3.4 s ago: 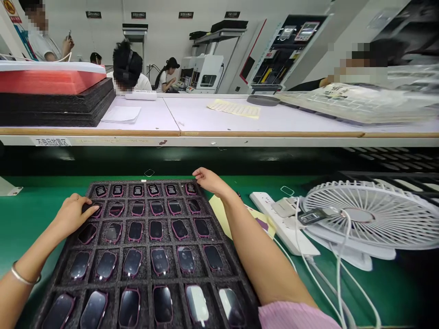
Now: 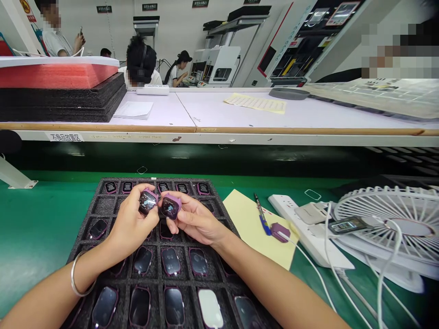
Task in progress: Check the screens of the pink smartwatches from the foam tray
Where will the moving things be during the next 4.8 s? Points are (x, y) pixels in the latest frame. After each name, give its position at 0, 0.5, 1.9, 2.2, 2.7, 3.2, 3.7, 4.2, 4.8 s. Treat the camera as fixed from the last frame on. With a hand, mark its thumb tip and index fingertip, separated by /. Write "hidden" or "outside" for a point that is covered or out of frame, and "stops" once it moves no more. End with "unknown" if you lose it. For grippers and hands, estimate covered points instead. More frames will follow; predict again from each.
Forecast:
pink smartwatch: (147, 201) (148, 201) (149, 202) (147, 196) (154, 196) (154, 200) (155, 201) stops
pink smartwatch: (171, 207) (172, 208) (172, 211) (167, 198) (174, 197) (173, 200) stops
left hand: (155, 207)/(153, 189) (155, 207)/(153, 190) (157, 207)/(155, 190) (160, 201)/(153, 184) (154, 188)/(155, 178) (159, 201)/(155, 190) (161, 202)/(156, 191) (160, 205)/(157, 190) (155, 195)/(157, 192)
right hand: (177, 214)/(162, 194) (179, 215)/(163, 196) (181, 219)/(164, 197) (174, 200)/(161, 187) (174, 198)/(169, 186) (172, 205)/(168, 190) (169, 207)/(167, 190) (170, 208)/(168, 189) (170, 202)/(168, 191)

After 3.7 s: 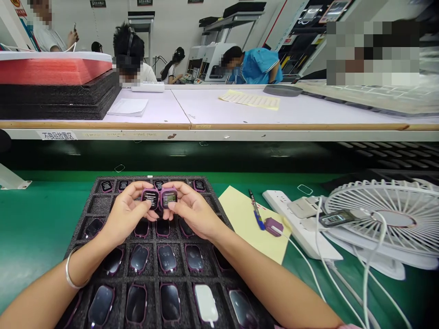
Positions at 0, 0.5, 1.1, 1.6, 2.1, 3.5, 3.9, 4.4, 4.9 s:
pink smartwatch: (150, 199) (151, 199) (152, 201) (153, 201) (152, 202) (136, 222) (144, 184) stops
pink smartwatch: (169, 198) (169, 198) (171, 198) (171, 198) (171, 199) (227, 304) (171, 184) (171, 183) (167, 182)
left hand: (156, 201)/(151, 189) (155, 203)/(152, 188) (150, 193)/(152, 191) (154, 201)/(154, 190) (153, 201)/(153, 191) (153, 250)/(139, 185) (157, 198)/(145, 171) (148, 193)/(143, 173) (156, 195)/(142, 173)
right hand: (164, 204)/(162, 188) (165, 206)/(163, 187) (165, 199)/(164, 189) (167, 204)/(165, 189) (168, 203)/(164, 190) (212, 315)/(198, 236) (174, 194)/(166, 170) (171, 189)/(166, 172) (168, 192)/(163, 169)

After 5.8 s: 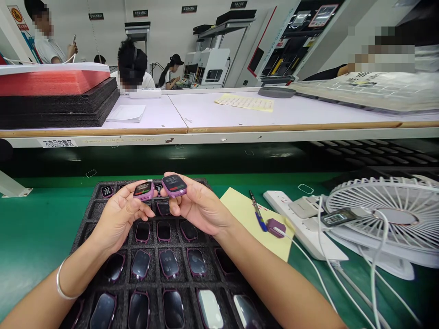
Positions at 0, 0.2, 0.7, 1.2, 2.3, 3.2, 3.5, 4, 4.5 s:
pink smartwatch: (143, 190) (144, 190) (146, 195) (148, 194) (149, 198) (147, 194) (149, 177) (142, 146) (138, 152)
pink smartwatch: (174, 185) (174, 185) (179, 189) (171, 192) (169, 196) (167, 193) (171, 172) (167, 148) (169, 151)
left hand: (145, 197)/(147, 183) (145, 197)/(148, 184) (149, 210)/(149, 185) (155, 206)/(146, 174) (152, 200)/(149, 185) (148, 200)/(148, 184) (149, 183)/(149, 160) (148, 160)/(140, 123) (151, 162)/(141, 129)
right hand: (187, 186)/(166, 176) (186, 186)/(166, 177) (194, 195)/(167, 177) (182, 206)/(165, 176) (163, 199)/(162, 187) (168, 190)/(162, 183) (176, 159)/(166, 159) (167, 156)/(162, 133) (168, 164)/(163, 134)

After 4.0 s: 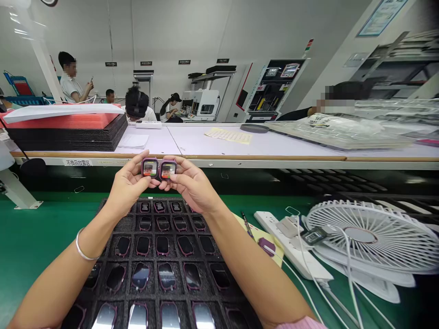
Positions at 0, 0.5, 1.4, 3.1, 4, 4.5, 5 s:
pink smartwatch: (150, 168) (147, 172) (146, 206) hidden (149, 209) (107, 220) (108, 220)
pink smartwatch: (168, 170) (169, 173) (162, 206) (175, 196) (162, 210) (129, 221) hidden
left hand: (154, 178)/(148, 151) (156, 180)/(150, 156) (154, 210)/(149, 199) unknown
right hand: (168, 176)/(164, 159) (168, 181)/(165, 161) (164, 210)/(159, 198) (190, 198)/(180, 191) (165, 218)/(158, 205) (128, 232)/(128, 217) (153, 219)/(159, 216)

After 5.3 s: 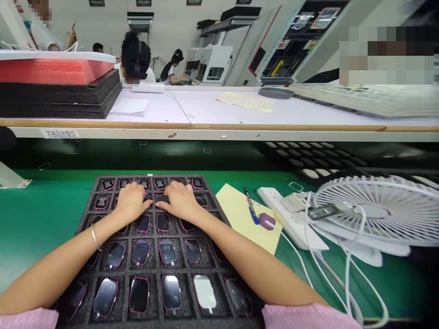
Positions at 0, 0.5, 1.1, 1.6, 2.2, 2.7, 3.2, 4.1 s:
pink smartwatch: (143, 200) (144, 185) (143, 192) stops
pink smartwatch: (162, 200) (163, 190) (159, 192) (162, 193) stops
left hand: (149, 201)/(146, 200) (158, 185)/(151, 180) (152, 196)/(148, 185) stops
right hand: (156, 203)/(164, 198) (160, 186)/(156, 183) (163, 196)/(153, 183) (166, 196)/(156, 183) (169, 197)/(156, 184) stops

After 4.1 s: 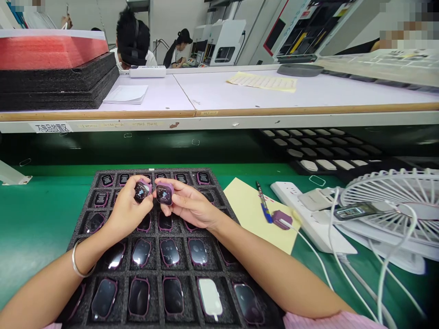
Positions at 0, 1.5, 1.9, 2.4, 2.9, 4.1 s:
pink smartwatch: (141, 192) (150, 192) (150, 192) (150, 193) (154, 194) (151, 192)
left hand: (151, 195)/(149, 182) (153, 192)/(150, 181) (155, 194)/(152, 183) (154, 196)/(151, 183) (152, 186)/(154, 184) (155, 192)/(153, 184)
right hand: (171, 197)/(157, 182) (165, 195)/(160, 182) (165, 196)/(161, 183) (164, 198)/(161, 183) (166, 188)/(163, 184) (166, 197)/(161, 182)

